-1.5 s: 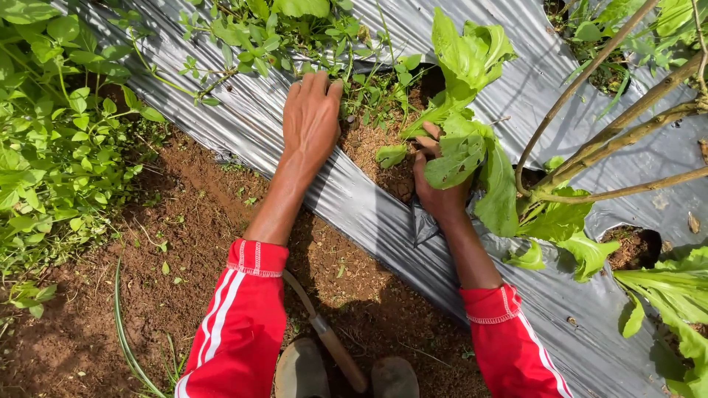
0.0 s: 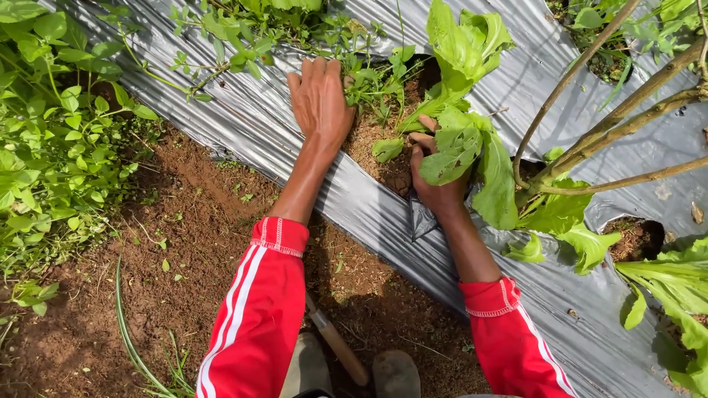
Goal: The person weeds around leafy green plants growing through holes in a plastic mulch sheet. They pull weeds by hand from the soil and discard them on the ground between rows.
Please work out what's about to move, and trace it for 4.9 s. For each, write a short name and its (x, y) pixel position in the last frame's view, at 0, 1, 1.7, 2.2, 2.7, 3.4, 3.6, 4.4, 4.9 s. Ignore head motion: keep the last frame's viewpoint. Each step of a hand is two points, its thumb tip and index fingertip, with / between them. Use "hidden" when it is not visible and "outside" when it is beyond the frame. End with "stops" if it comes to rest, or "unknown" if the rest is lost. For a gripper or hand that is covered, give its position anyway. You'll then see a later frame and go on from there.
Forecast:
bunch of small green weeds: (371, 84) (370, 91) (389, 110) (391, 117) (384, 125) (345, 98) (392, 125) (329, 85) (372, 95)
left hand: (328, 108)/(334, 83) (339, 106)/(335, 105) (342, 123)/(357, 97) (368, 98)/(361, 104) (350, 135)/(362, 98) (312, 112)/(335, 84) (372, 148)/(372, 110) (312, 105)/(325, 72) (336, 102)/(354, 91)

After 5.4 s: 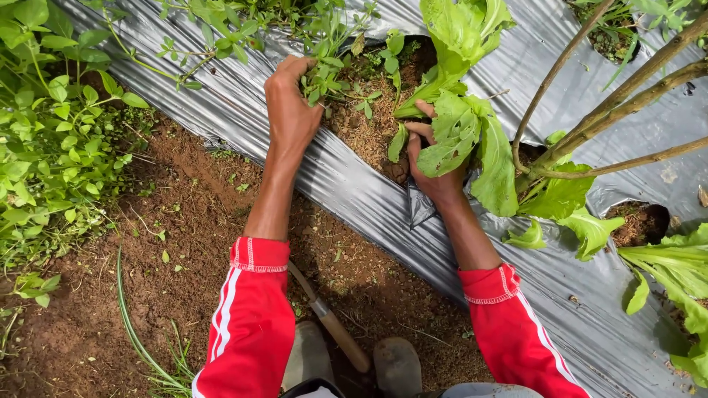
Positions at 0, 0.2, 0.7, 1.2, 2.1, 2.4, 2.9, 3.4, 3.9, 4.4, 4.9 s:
bunch of small green weeds: (324, 73) (343, 88) (325, 66) (360, 66) (332, 62) (350, 66) (418, 68) (387, 73) (355, 57) (299, 76) (358, 100)
left hand: (302, 104)/(315, 60) (320, 114)/(321, 68) (302, 87)/(323, 61) (328, 95)/(349, 63) (307, 96)/(321, 51) (330, 94)/(336, 62) (403, 48)/(404, 53) (355, 93)/(372, 69) (326, 89)/(334, 63) (311, 97)/(289, 52) (342, 128)/(345, 100)

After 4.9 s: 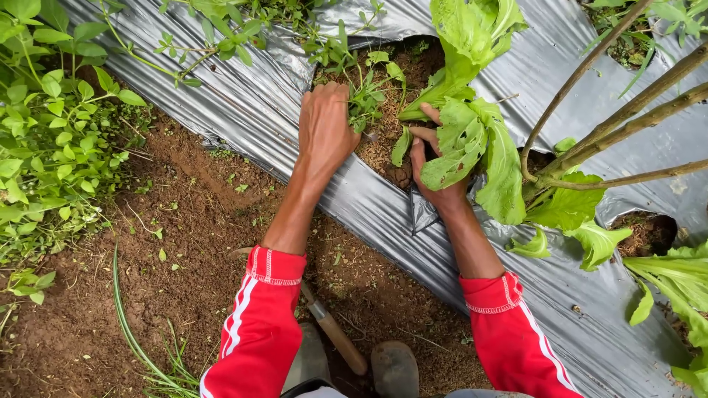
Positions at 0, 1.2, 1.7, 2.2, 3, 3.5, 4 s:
bunch of small green weeds: (363, 102) (359, 120) (368, 127) (383, 139) (181, 358) outside outside
left hand: (345, 130)/(349, 101) (328, 134)/(346, 117) (340, 126)/(357, 125) (355, 144)/(368, 123) (212, 352)/(164, 352) (217, 397)/outside (230, 322)/(185, 326)
right hand: (417, 138)/(407, 133) (418, 137)/(411, 137) (415, 138)/(413, 125) (449, 124)/(433, 101) (206, 314)/(200, 312) (251, 302)/(250, 300) (299, 303)/(318, 287)

